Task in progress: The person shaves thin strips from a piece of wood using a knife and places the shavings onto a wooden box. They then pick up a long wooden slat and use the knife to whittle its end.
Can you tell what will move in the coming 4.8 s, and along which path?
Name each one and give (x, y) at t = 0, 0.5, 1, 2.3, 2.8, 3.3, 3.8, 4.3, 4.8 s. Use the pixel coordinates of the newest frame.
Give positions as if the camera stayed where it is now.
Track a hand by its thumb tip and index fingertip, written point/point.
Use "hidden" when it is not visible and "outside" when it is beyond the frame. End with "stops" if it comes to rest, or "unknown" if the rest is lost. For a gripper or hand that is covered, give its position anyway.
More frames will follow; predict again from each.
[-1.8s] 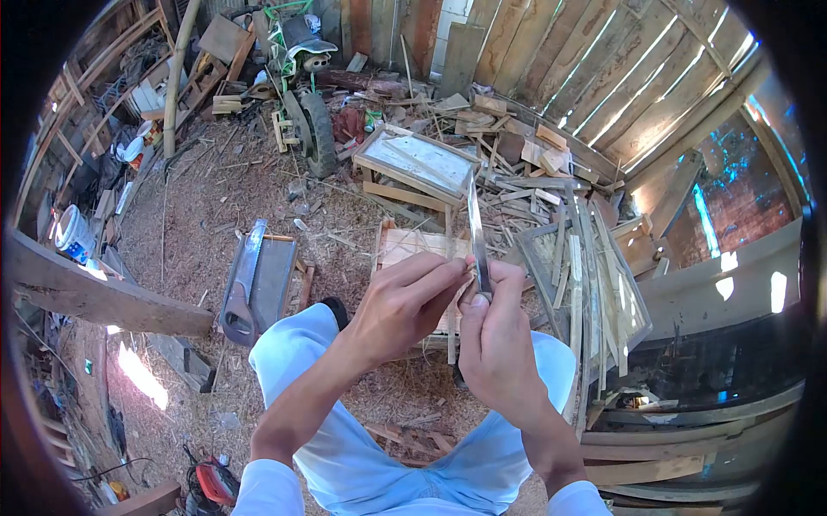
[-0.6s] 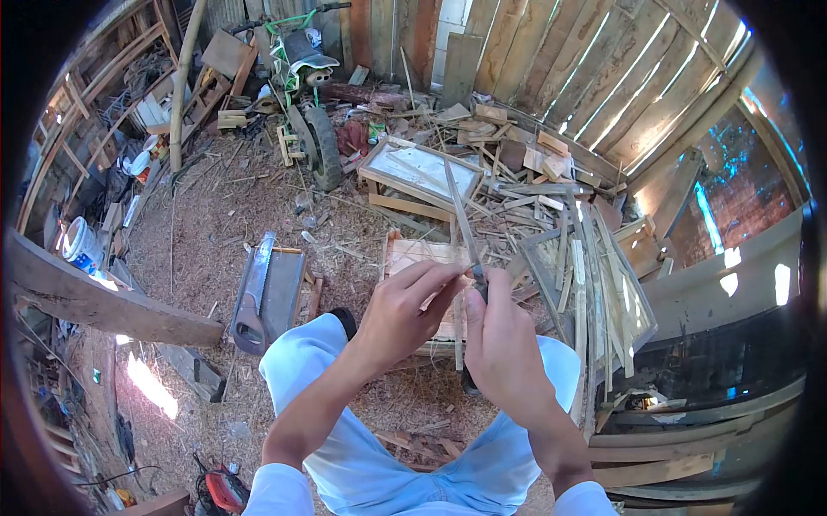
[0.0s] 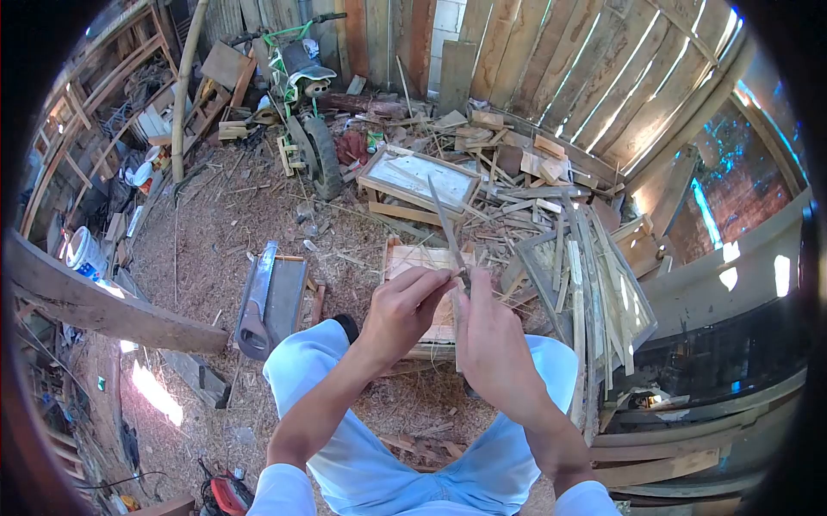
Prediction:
knife with dark handle: (455, 250) (454, 248) (430, 306) hidden hidden hidden hidden hidden hidden
long thin wooden strip: (459, 280) (453, 281) (443, 300) (431, 290) (426, 285) (425, 278) (432, 275) (420, 267) (383, 242)
left hand: (448, 284)/(449, 270) (443, 290)/(444, 283) (453, 261)/(451, 243) (441, 254)/(440, 236) (439, 264)/(439, 247) (429, 270)/(429, 257) (426, 283)/(427, 273) (420, 282)/(418, 278) (389, 244)/(387, 238)
right hand: (462, 295)/(467, 270) (463, 296)/(470, 271) (448, 298)/(454, 283) (427, 317)/(433, 304) (423, 317)/(429, 305) (425, 298)/(420, 318) (424, 306)/(428, 308) (420, 332)/(426, 325) (438, 311)/(442, 310)

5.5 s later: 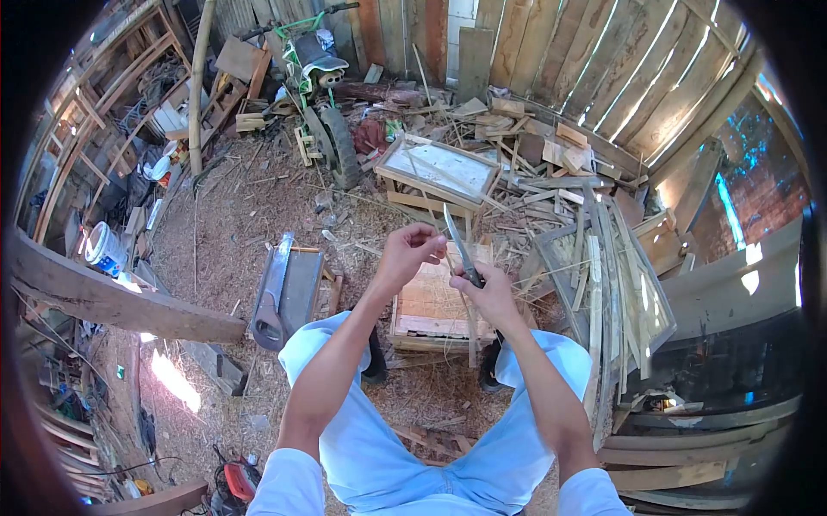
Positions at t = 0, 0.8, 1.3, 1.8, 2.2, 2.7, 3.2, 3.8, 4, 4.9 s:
knife with dark handle: (464, 253) (486, 247) (487, 252) (490, 243) (497, 256) (467, 264) (478, 266) (465, 270) (474, 269) (474, 278)
long thin wooden strip: (433, 217) (468, 220) (468, 218) (449, 239) (504, 186) (510, 218) (520, 229) (513, 235) stops
left hand: (443, 238)/(442, 236) (401, 202)/(406, 208) (455, 247)/(453, 244) (446, 238)/(451, 238) (454, 249)/(462, 251) (457, 261)/(463, 261) (464, 266)/(467, 270) (452, 263)/(454, 263) (455, 269)/(454, 272) (453, 270)/(454, 271)
right hand: (455, 278)/(460, 273) (465, 257)/(468, 256) (469, 261)/(470, 259) (492, 247)/(483, 247) (496, 251)/(488, 246) (470, 273)/(461, 254) (485, 269)/(472, 262) (472, 272)/(453, 262) (480, 268)/(465, 262) (475, 275)/(460, 267)

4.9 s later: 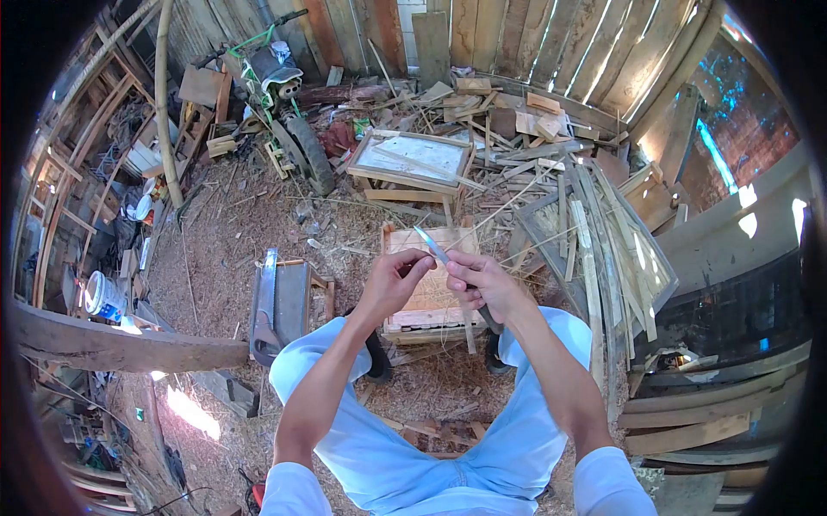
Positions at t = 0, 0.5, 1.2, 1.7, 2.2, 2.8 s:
knife with dark handle: (451, 264) (485, 248) (468, 251) (465, 255) (508, 234) (536, 237)
long thin wooden strip: (488, 217) (486, 229) (488, 228) (484, 232) (477, 234) (461, 221)
left hand: (429, 260)/(431, 261) (426, 262)/(425, 262) (427, 262)/(425, 262) (424, 263)/(422, 260) (409, 263)/(408, 262) (392, 258)/(390, 257)
right hand: (451, 262)/(435, 256) (484, 242)/(471, 239) (473, 244)/(462, 243) (468, 249)/(453, 243) (508, 223)/(495, 215) (536, 214)/(524, 203)

